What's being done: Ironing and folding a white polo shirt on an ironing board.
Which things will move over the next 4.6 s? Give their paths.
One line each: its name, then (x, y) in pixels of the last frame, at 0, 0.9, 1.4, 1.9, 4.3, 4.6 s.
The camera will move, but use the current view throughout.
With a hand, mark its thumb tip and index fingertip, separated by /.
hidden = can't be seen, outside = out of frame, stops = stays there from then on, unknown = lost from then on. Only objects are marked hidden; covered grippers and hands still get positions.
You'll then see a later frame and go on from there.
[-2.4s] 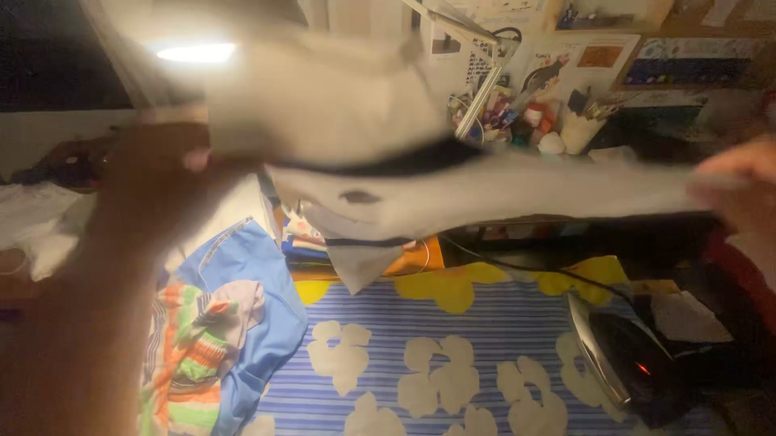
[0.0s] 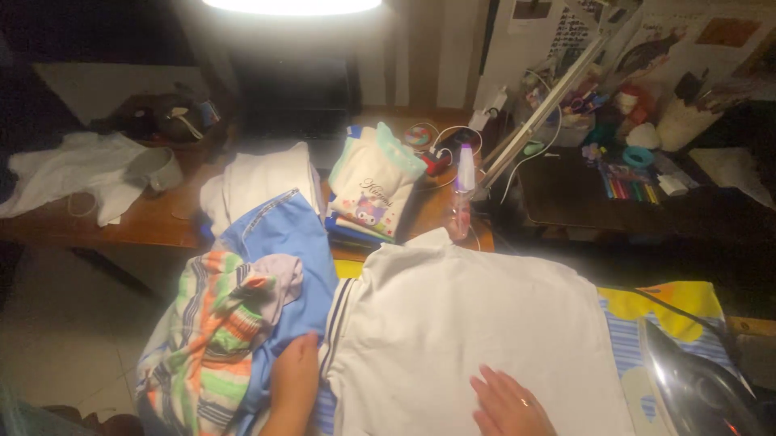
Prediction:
purple spray bottle: (462, 200) (464, 194) (442, 189) (442, 189) outside outside
right hand: (486, 413)/(484, 386) (448, 196)/(478, 175) (449, 227)/(465, 216) (456, 373)/(471, 336) outside/(500, 408) outside

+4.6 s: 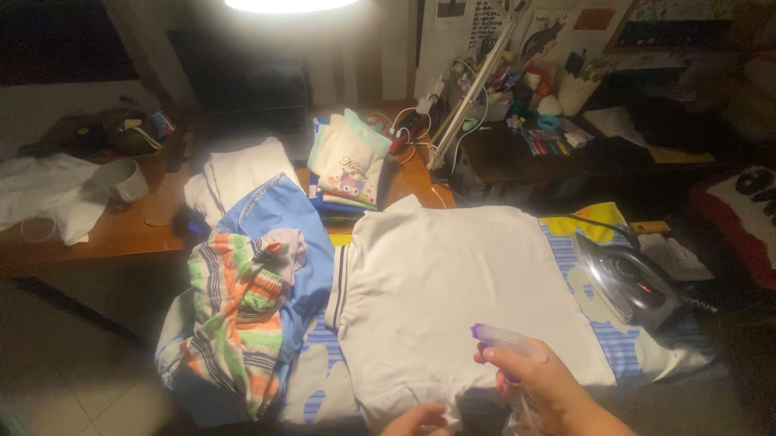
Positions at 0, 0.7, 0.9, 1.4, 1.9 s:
purple spray bottle: (519, 388) (514, 384) (518, 397) outside outside
left hand: outside/(425, 424) (294, 411)/(302, 385) (294, 409)/(302, 384) stops
right hand: (490, 352)/(478, 347) (471, 330)/(472, 331) (469, 344)/(470, 343) (493, 413)/(486, 396) (609, 407)/(592, 391)

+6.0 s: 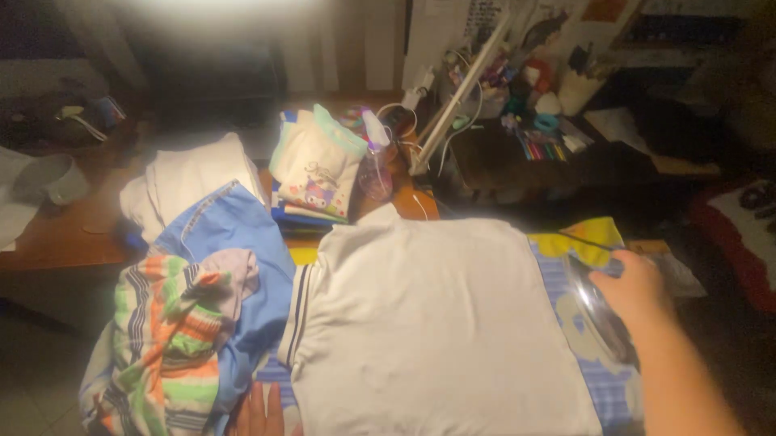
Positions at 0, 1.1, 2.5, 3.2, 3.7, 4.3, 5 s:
white polo shirt with navy trim: (436, 333) (436, 333) (436, 333) (436, 333) (436, 333) (436, 333) (413, 313)
black and silver iron: (606, 309) outside (370, 425) outside outside (573, 407) (460, 319)
left hand: (292, 409)/(271, 386) outside outside outside outside/(347, 420) (379, 404)/(363, 355) (318, 261)/(306, 260)
right hand: (592, 274)/(616, 251) outside/(553, 412) outside/(378, 404) outside/(502, 423) outside/(578, 420) (585, 388)/(585, 368) (460, 304)/(458, 291)

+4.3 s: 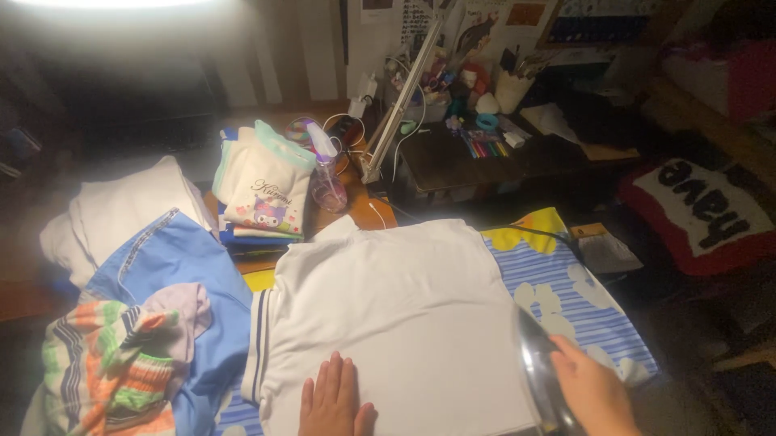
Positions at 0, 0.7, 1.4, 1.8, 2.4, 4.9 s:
white polo shirt with navy trim: (394, 333) (390, 311) (391, 323) (399, 317) (395, 342) (395, 342)
black and silver iron: (546, 375) (436, 314) (449, 326) (363, 332) (331, 315) (387, 402)
left hand: (366, 404)/(345, 358) (289, 271)/(276, 272) (259, 295)/(267, 291) (253, 298)/(252, 294) (257, 343)/(254, 314) unknown
right hand: (554, 356)/(553, 338) (432, 294)/(430, 282) (451, 305)/(447, 290) (352, 318)/(346, 301) (314, 300)/(313, 283) (374, 423)/(391, 389)

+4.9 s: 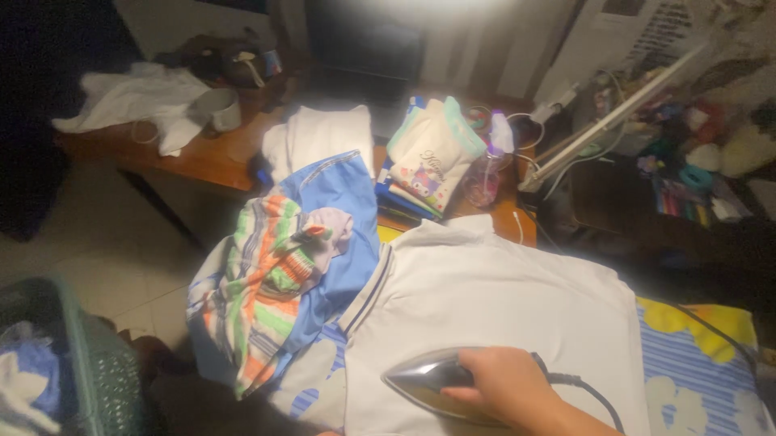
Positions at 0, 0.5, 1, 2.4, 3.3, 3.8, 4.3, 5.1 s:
white polo shirt with navy trim: (491, 339) (491, 339) (491, 339) (491, 339) (491, 339) (471, 366) (485, 329) (471, 333)
black and silver iron: (458, 385) outside (551, 386) outside (710, 430) (710, 430) (710, 430) (681, 417)
right hand: (447, 393)/(471, 375) outside (570, 368)/(567, 346) outside outside outside (635, 404)/(671, 388) (691, 403)/(730, 398)

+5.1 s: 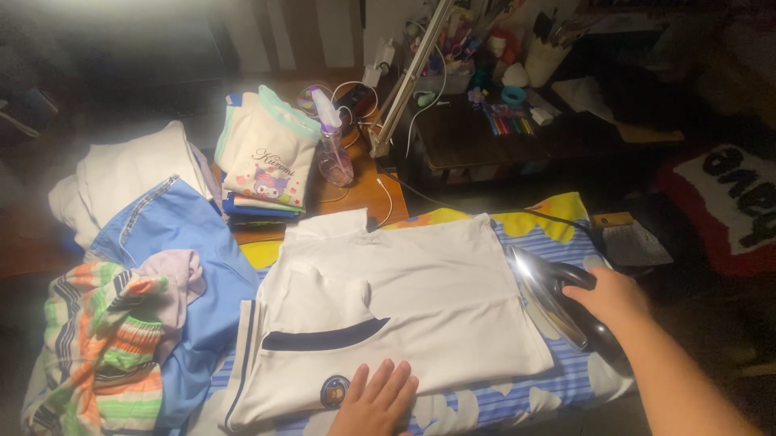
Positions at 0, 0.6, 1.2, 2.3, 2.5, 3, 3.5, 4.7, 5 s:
white polo shirt with navy trim: (388, 317) (388, 317) (388, 317) (403, 311) stops
black and silver iron: (564, 305) (474, 365) (457, 356) (578, 286) (578, 286) (568, 290) (508, 265) (494, 252) (503, 254)
left hand: (415, 432)/(411, 378) (337, 391)/(316, 346) (327, 391)/(296, 347) (295, 384)/(294, 376) (283, 375)/(286, 357) (295, 312)/(286, 288) (294, 248)/(283, 254) (451, 224)/(454, 219) (458, 219)/(455, 215)
right hand: (565, 291)/(588, 274) (462, 374)/(486, 349) (439, 357)/(468, 340) (370, 377)/(343, 337) (366, 372)/(345, 358) (561, 287)/(595, 254) (497, 269)/(523, 257) (486, 288)/(504, 267) (491, 294)/(504, 274)

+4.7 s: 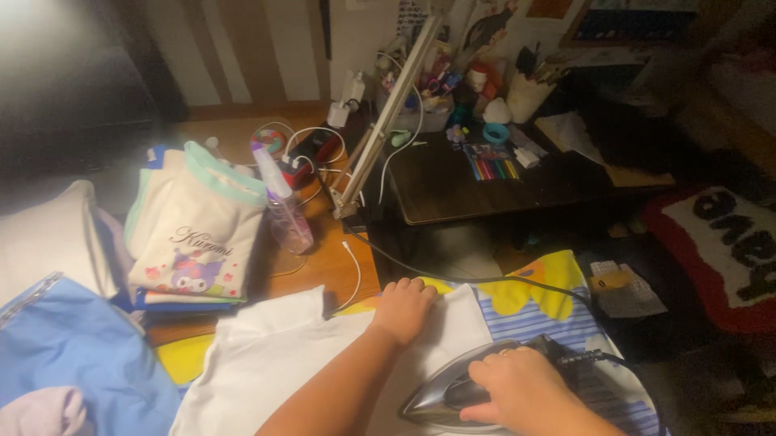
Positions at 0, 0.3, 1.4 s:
white polo shirt with navy trim: (333, 381) (333, 381) (340, 396)
black and silver iron: (479, 388) (490, 385) (421, 393)
left hand: (425, 308)/(428, 300) (433, 300)/(430, 294) (248, 333)/(243, 313)
right hand: (469, 418)/(490, 385) (475, 423)/(491, 392) (410, 401)/(428, 365)

